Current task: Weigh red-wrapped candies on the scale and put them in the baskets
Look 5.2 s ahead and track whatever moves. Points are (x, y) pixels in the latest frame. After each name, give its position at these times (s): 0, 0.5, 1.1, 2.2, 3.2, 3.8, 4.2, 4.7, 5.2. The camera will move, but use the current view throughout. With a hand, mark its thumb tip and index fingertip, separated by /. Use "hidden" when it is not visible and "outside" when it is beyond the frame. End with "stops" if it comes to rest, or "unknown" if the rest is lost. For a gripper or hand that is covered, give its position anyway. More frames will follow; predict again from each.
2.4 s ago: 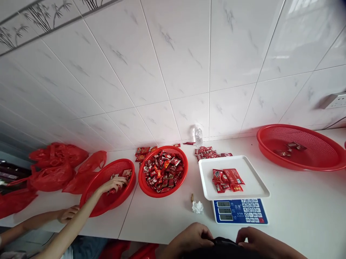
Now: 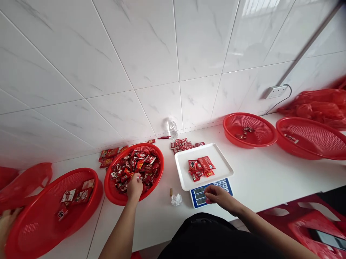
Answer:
bunch of red candy packets: (201, 167) (201, 167) (201, 164) (249, 133) (240, 134) stops
few small red candies: hidden hidden hidden (210, 163) (209, 167) (207, 160) (211, 159) (218, 161) (250, 127)
small handful of red candies: (137, 178) (192, 202) (180, 197) (203, 188) (205, 199) (202, 197) (206, 195) stops
left hand: (141, 179)/(143, 177) (190, 188)/(195, 192) (176, 188)/(183, 192) (204, 179)/(205, 183) (207, 190)/(208, 196) (205, 189)/(205, 194) (208, 187)/(207, 193) stops
right hand: (206, 193)/(206, 194) (192, 192)/(185, 185) (193, 174)/(193, 163) (254, 127)/(252, 129) (216, 173)/(210, 168) (205, 167)/(201, 164) (211, 163)/(207, 158) (216, 166)/(214, 162) (245, 126)/(247, 125)

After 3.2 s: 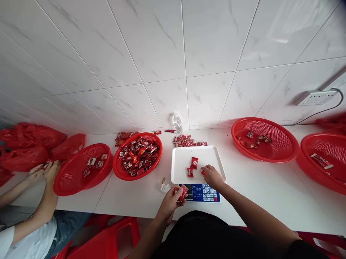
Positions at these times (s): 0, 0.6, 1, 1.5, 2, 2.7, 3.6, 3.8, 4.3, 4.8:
few small red candies: (196, 168) (196, 161) (201, 160) (205, 164) (251, 138) hidden hidden hidden hidden hidden
small handful of red candies: (182, 194) (181, 193) (186, 192) (186, 192) (186, 191) (189, 192) (194, 164) stops
left hand: (183, 188)/(184, 193) (182, 186)/(183, 191) (185, 185)/(186, 190) (187, 186)/(186, 191) (187, 185)/(187, 190) (193, 189)/(188, 187) (152, 169)/(150, 165) (154, 168)/(151, 162) (151, 163)/(148, 160) (145, 163)/(142, 159)
right hand: (204, 175)/(200, 169) (196, 166)/(193, 162) (203, 164)/(200, 159) (206, 169)/(205, 165) (249, 135)/(252, 134) (193, 185)/(191, 191) (203, 190)/(202, 188) (199, 187)/(198, 186) (198, 188)/(197, 187) (197, 186)/(195, 185)

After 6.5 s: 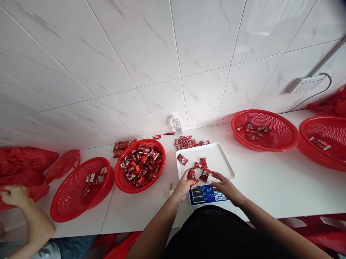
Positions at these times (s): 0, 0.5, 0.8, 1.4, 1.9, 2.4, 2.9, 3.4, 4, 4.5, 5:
handful of red candy packets: (192, 176) (194, 170) (196, 169) (196, 169) (196, 169) (196, 169) (196, 169) (196, 169) (196, 169) (196, 169) (196, 166)
large red candy packet: hidden hidden hidden hidden hidden hidden hidden hidden (179, 181) (208, 189) (217, 187)
left hand: (195, 179)/(192, 169) (195, 178)/(195, 168) (193, 166)/(188, 156) (192, 181)/(194, 180) (166, 176)/(165, 171) (165, 170)/(164, 166) (160, 176)/(157, 176) (159, 176)/(156, 175) (175, 170)/(180, 176) (207, 188)/(208, 190) (194, 173)/(193, 166)
right hand: (211, 182)/(210, 172) (214, 185)/(211, 178) (214, 185)/(211, 179) (212, 190)/(209, 186) (210, 192)/(207, 190) (208, 195)/(205, 192) (212, 197)/(209, 193) (209, 196)/(208, 193) (205, 194)/(202, 189) (208, 189)/(207, 190) (217, 182)/(212, 185)

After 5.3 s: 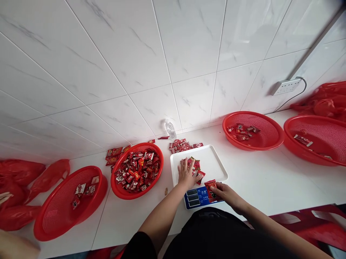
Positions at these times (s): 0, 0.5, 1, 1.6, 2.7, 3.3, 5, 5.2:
handful of red candy packets: (194, 169) (195, 169) (190, 162) (191, 175) (196, 178) (97, 213) (68, 209) (68, 209)
large red candy packet: (211, 190) (218, 191) (226, 191) (227, 193) (226, 199) (201, 206) (190, 164) (190, 164)
left hand: (201, 175)/(194, 161) (200, 172)/(200, 165) (191, 157)/(192, 159) (194, 179)/(186, 171) (201, 175)/(195, 171) (89, 212)/(93, 206) unknown
right hand: (212, 186)/(207, 188) (218, 187)/(214, 190) (227, 186)/(222, 189) (230, 188)/(224, 193) (227, 195)/(223, 199) (195, 205)/(195, 206) (199, 188)/(199, 184) (198, 189)/(198, 185)

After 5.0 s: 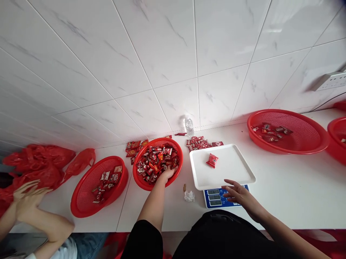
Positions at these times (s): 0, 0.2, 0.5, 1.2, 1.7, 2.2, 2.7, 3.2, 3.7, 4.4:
pair of red candy packets: hidden hidden hidden (175, 164) (192, 165) (208, 172) stops
right hand: (227, 184)/(224, 180) (226, 185)/(223, 181) (226, 186)/(222, 183) (225, 188)/(221, 186) (226, 189)/(222, 187) (230, 191)/(226, 189) (228, 191)/(224, 189) (225, 191)/(222, 189) stops

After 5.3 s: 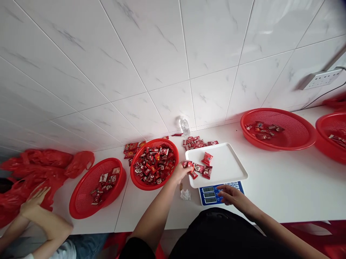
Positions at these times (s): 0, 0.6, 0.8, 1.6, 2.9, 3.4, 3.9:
small red candy: (194, 175) (194, 175) (194, 175) (196, 175) (213, 195) stops
red and white wrapped candies: (188, 165) (197, 162) stops
left hand: (193, 167)/(191, 163) (195, 166)/(196, 158) (196, 166)/(199, 160) (196, 177)/(198, 173) (214, 189)/(212, 199) stops
right hand: (220, 191)/(217, 189) (221, 190)/(218, 188) (220, 190)/(217, 188) (219, 192)/(217, 189) (215, 191)/(218, 201) (215, 191)/(214, 202) (214, 192)/(215, 203)

